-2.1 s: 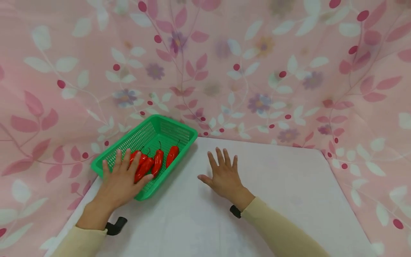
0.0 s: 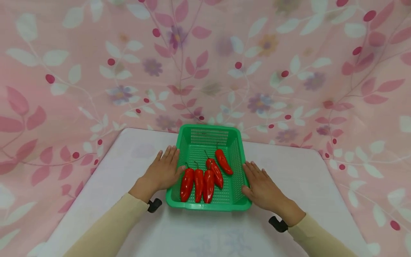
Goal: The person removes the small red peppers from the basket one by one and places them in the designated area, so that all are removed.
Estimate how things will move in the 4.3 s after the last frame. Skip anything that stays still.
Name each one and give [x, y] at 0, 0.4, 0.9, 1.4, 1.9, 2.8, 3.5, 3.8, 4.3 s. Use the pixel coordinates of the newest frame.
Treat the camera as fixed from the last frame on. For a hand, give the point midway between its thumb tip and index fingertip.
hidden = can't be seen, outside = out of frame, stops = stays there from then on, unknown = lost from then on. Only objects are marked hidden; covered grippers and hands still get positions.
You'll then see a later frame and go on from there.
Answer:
small red pepper: [209, 186] [209, 186] [209, 186] [209, 186] [209, 186] [209, 186] [207, 182] [207, 179] [205, 174]
right hand: [243, 176] [241, 176] [240, 175] [240, 176] [223, 161] [207, 173] [202, 174] [203, 172] [201, 166]

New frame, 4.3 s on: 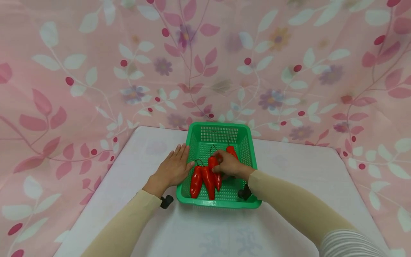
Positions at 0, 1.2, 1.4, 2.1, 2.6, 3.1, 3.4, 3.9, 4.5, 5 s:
small red pepper: [215, 172] [232, 151] [237, 151] [258, 147] [272, 150] [276, 156] [274, 159] [272, 160] stops
right hand: [210, 164] [230, 142] [235, 142] [257, 136] [270, 141] [274, 147] [271, 150] [268, 151] stops

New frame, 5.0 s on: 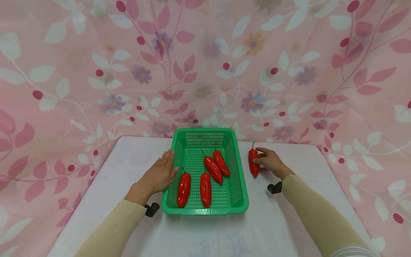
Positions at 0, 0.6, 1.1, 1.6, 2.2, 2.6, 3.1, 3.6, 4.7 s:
small red pepper: [213, 170] [213, 170] [213, 170] [213, 170] [213, 170] [209, 171] [206, 172] [208, 159] [240, 144]
right hand: [254, 155] [256, 153] [253, 144] [224, 138] [206, 157] [204, 162] [202, 165] [206, 151] [239, 135]

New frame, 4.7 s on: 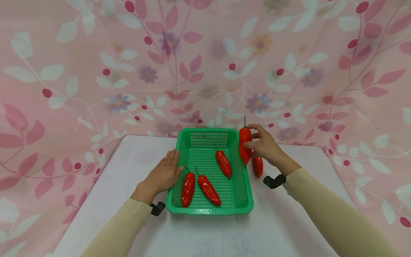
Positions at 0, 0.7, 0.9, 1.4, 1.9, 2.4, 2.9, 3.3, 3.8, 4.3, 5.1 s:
small red pepper: [245, 145] [265, 150] [269, 152] [274, 160] [271, 163] [269, 163] [268, 164] [269, 163] [269, 163] [265, 162] [265, 162]
right hand: [244, 135] [264, 142] [268, 144] [273, 152] [270, 156] [268, 157] [267, 157] [267, 157] [267, 157] [271, 156] [255, 139]

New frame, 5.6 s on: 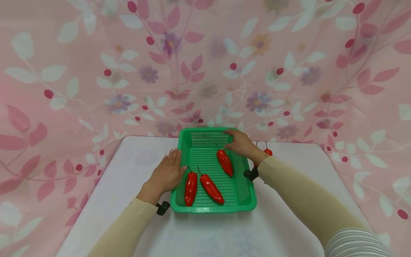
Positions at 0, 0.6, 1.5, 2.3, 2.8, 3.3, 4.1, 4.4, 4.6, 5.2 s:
small red pepper: [225, 163] [225, 163] [219, 163] [218, 157] [219, 156] [221, 154] [224, 153] [225, 152] [226, 151] [237, 147]
right hand: [223, 139] [217, 148] [215, 157] [215, 148] [217, 147] [219, 146] [222, 144] [222, 143] [224, 142] [235, 138]

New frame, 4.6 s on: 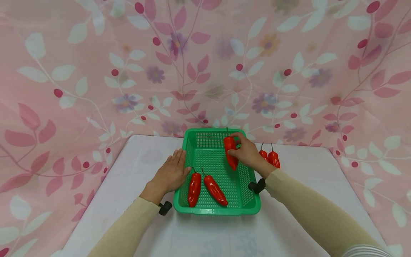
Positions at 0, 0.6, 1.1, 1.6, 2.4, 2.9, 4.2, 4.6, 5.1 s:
small red pepper: [231, 153] [242, 149] [266, 147] [281, 153] [289, 162] [288, 165] [285, 167] stops
right hand: [228, 144] [240, 139] [264, 139] [279, 146] [288, 155] [287, 157] [284, 160] stops

